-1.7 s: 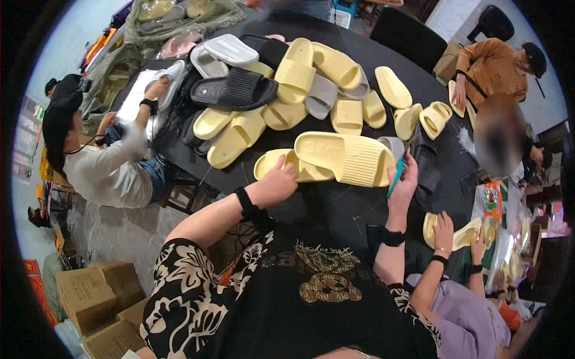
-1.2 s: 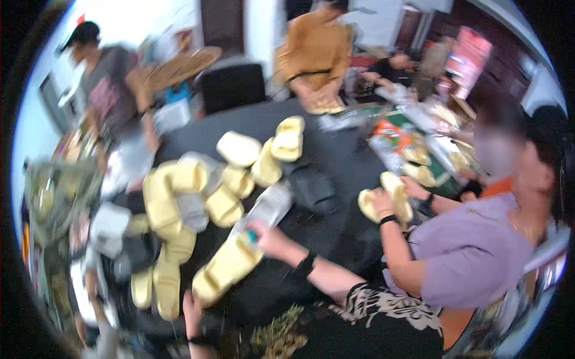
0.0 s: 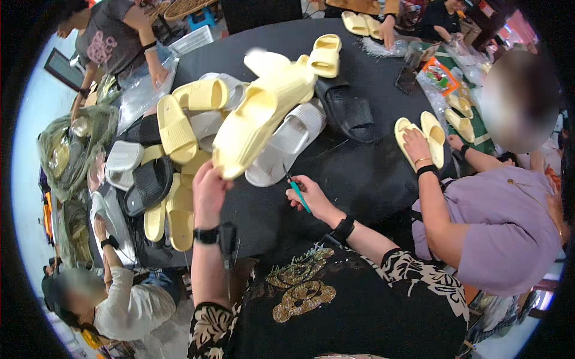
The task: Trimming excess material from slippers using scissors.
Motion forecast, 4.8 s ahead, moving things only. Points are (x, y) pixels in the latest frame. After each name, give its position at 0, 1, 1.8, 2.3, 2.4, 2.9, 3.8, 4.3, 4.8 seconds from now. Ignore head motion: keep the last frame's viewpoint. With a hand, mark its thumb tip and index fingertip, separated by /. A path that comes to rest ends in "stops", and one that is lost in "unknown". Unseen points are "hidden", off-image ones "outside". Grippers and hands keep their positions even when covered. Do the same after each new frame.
teal-handled scissors: (296, 190) (289, 204) (292, 195) (284, 201) (281, 206) (260, 211) (280, 198) (281, 194) (289, 181)
yellow ribbed slipper: (274, 97) (343, 85) stops
yellow ribbed slipper: (241, 139) (310, 95) stops
yellow ribbed slipper: (177, 128) (177, 128) (187, 149) (210, 213) (210, 221) (213, 222) (205, 230) (190, 234) (190, 234)
yellow ribbed slipper: (200, 94) (200, 94) (200, 94) (200, 94) (200, 94) (200, 94) (200, 94) (200, 94) (243, 174)
left hand: (220, 167)/(225, 159) (213, 131)/(200, 119) (194, 145)/(188, 147) (227, 216)/(220, 216) (228, 224)/(222, 224) (232, 216)/(229, 209) (209, 211)/(214, 206) (223, 193)/(216, 185) (241, 196)/(240, 192)
right hand: (288, 191)/(289, 182) (284, 211)/(280, 196) (286, 201)/(284, 188) (280, 210)/(276, 195) (278, 215)/(272, 201) (257, 222)/(254, 205) (272, 203)/(273, 190) (273, 199)/(273, 184) (279, 187)/(284, 167)

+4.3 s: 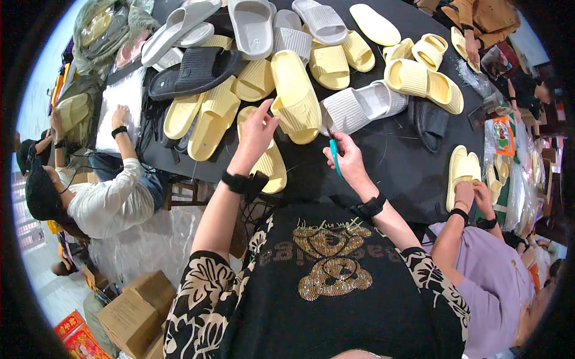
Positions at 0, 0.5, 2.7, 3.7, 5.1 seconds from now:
teal-handled scissors: (333, 150) (351, 142) (438, 132) (359, 147) (339, 147)
yellow ribbed slipper: (265, 157) (265, 157) (450, 90) (423, 88) (423, 88)
yellow ribbed slipper: (296, 97) (308, 110) (454, 55) (450, 100) (450, 100)
black ribbed slipper: (196, 73) (196, 73) (190, 74) (234, 60) (236, 131)
left hand: (277, 119)/(272, 107) (298, 131)/(297, 126) (190, 84)/(206, 86) (230, 79)/(244, 64) (228, 137)/(215, 121)
right hand: (325, 150)/(330, 136) (339, 142)/(351, 126) (438, 122)/(440, 119) (350, 138)/(357, 125) (332, 150)/(336, 131)

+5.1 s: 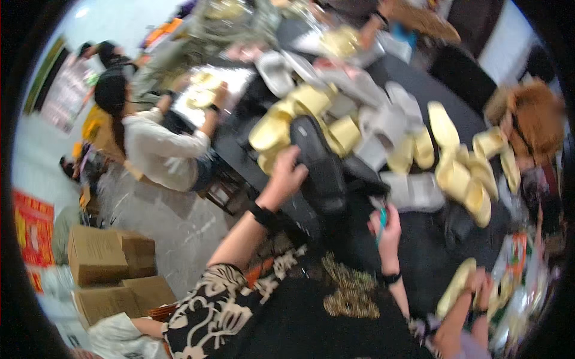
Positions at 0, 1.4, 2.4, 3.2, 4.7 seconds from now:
teal-handled scissors: (382, 216) (372, 222) (387, 214) (434, 223) (421, 215)
black ribbed slipper: (318, 165) (306, 195) (310, 186) (328, 182) (328, 182)
black ribbed slipper: (361, 178) (361, 178) (356, 183) (397, 179) (370, 191)
left hand: (305, 167)/(302, 150) (300, 193)/(299, 188) (308, 188)/(311, 182) (318, 181)/(323, 172) (320, 188)/(330, 169)
right hand: (376, 216)/(385, 204) (366, 221)/(373, 207) (383, 214)/(392, 205) (425, 223)/(443, 209) (421, 212)/(421, 201)

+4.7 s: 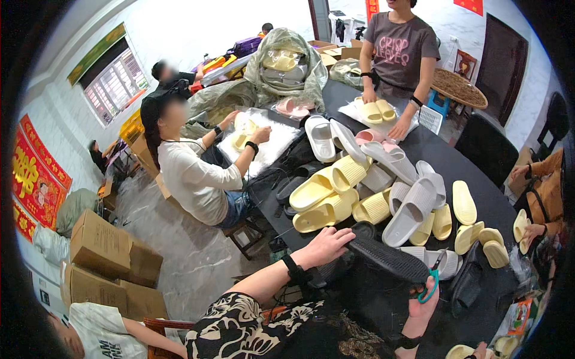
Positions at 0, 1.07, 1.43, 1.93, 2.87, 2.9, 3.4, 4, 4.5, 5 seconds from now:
teal-handled scissors: (430, 282) (420, 283) (437, 278) (426, 261) (443, 286) (446, 286) (472, 290) (470, 298) (395, 311) (415, 297)
black ribbed slipper: (352, 244) (352, 244) (343, 248) (339, 249) (359, 268) (362, 268) (412, 276) (458, 282) stops
black ribbed slipper: (388, 258) (381, 276) (405, 262) (400, 244) (411, 269) (413, 269) (444, 274) (484, 263) stops
light grey ribbed slipper: (411, 212) (411, 212) (411, 212) (411, 212) (411, 212) (411, 212) (411, 212) (411, 212) (406, 215) (396, 225)
left hand: (343, 250)/(355, 234) (344, 281)/(350, 275) (319, 264)/(306, 262) (302, 269)/(301, 262) (326, 258)/(333, 249) (330, 258)/(337, 249) (389, 267)/(393, 257) (417, 223)/(420, 214) (404, 200)/(403, 194) (416, 217)/(413, 214)
right hand: (431, 279)/(432, 269) (420, 274)/(422, 268) (438, 267)/(443, 264) (421, 257)/(433, 255) (439, 278)/(447, 276) (441, 279)/(449, 277) (473, 283)/(477, 283) (472, 291)/(476, 287) (390, 310)/(399, 299) (413, 290)/(418, 283)

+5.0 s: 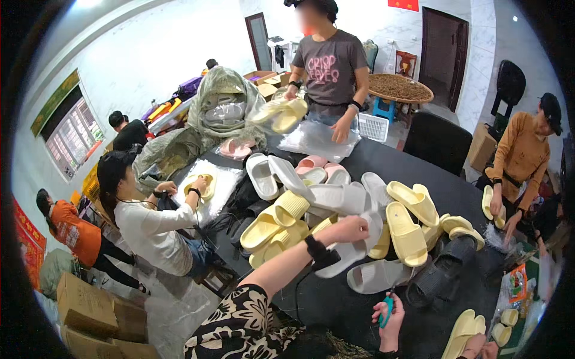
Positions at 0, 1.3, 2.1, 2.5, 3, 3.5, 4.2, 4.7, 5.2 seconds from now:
teal-handled scissors: (387, 308) (351, 303) (344, 294) (376, 287) (380, 283) (379, 283) (424, 280) (391, 262) (370, 267)
light grey ribbed slipper: (349, 246) (342, 278) (341, 279) (341, 281) (341, 281) (341, 281) (341, 281) (303, 292) (304, 295)
light grey ribbed slipper: (340, 197) (340, 197) (340, 197) (340, 197) (345, 230) (344, 232) (374, 279) (351, 273) (351, 276)
left hand: (364, 235)/(362, 233) (328, 266)/(329, 264) (325, 264)/(326, 261) (310, 239)/(311, 231) (348, 250)/(346, 239) (341, 250)/(343, 246) (310, 282)/(316, 278) (285, 292)/(286, 283) (283, 289)/(285, 285)
right hand: (382, 302)/(386, 294) (349, 303)/(345, 297) (339, 295)/(337, 292) (370, 286)/(378, 278) (373, 281)/(388, 275) (374, 283)/(387, 273) (416, 279)/(429, 269) (383, 265)/(394, 252) (366, 267)/(377, 257)

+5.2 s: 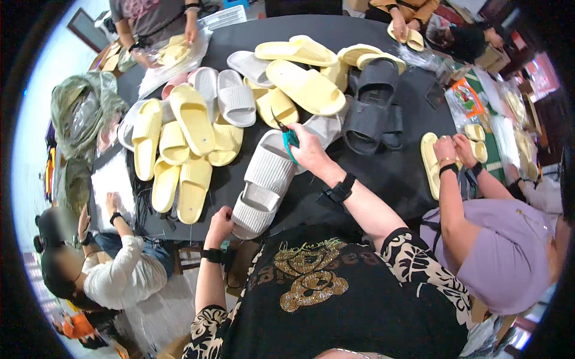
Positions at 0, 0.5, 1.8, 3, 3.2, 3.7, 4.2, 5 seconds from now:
teal-handled scissors: (288, 140) (329, 170) (317, 198) (319, 186) (312, 187) (316, 176) (326, 176) (342, 161)
light grey ribbed slipper: (254, 208) (247, 210) (436, 145) (436, 145) (436, 145) (436, 145) hidden hidden
light grey ribbed slipper: (272, 163) (268, 158) (461, 165) (461, 165) (461, 165) (461, 165) hidden hidden
yellow ribbed slipper: (305, 87) (305, 87) (291, 79) (256, 156) (256, 161) (252, 169) (263, 182) (263, 182)
yellow ribbed slipper: (295, 52) (295, 52) (295, 52) (295, 52) (295, 52) (295, 52) (295, 52) (289, 156)
left hand: (231, 218)/(230, 213) (224, 223)/(227, 216) (301, 91)/(296, 75) (260, 157)/(254, 149) (260, 161)/(254, 154) (258, 170)/(252, 163) (288, 144)/(288, 128) (279, 168)/(274, 166)
right hand: (285, 143)/(289, 125) (321, 172)/(329, 155) (314, 205)/(313, 187) (313, 192)/(309, 179) (305, 193)/(304, 179) (309, 179)/(315, 164) (319, 176)/(326, 164) (332, 160)/(344, 146)

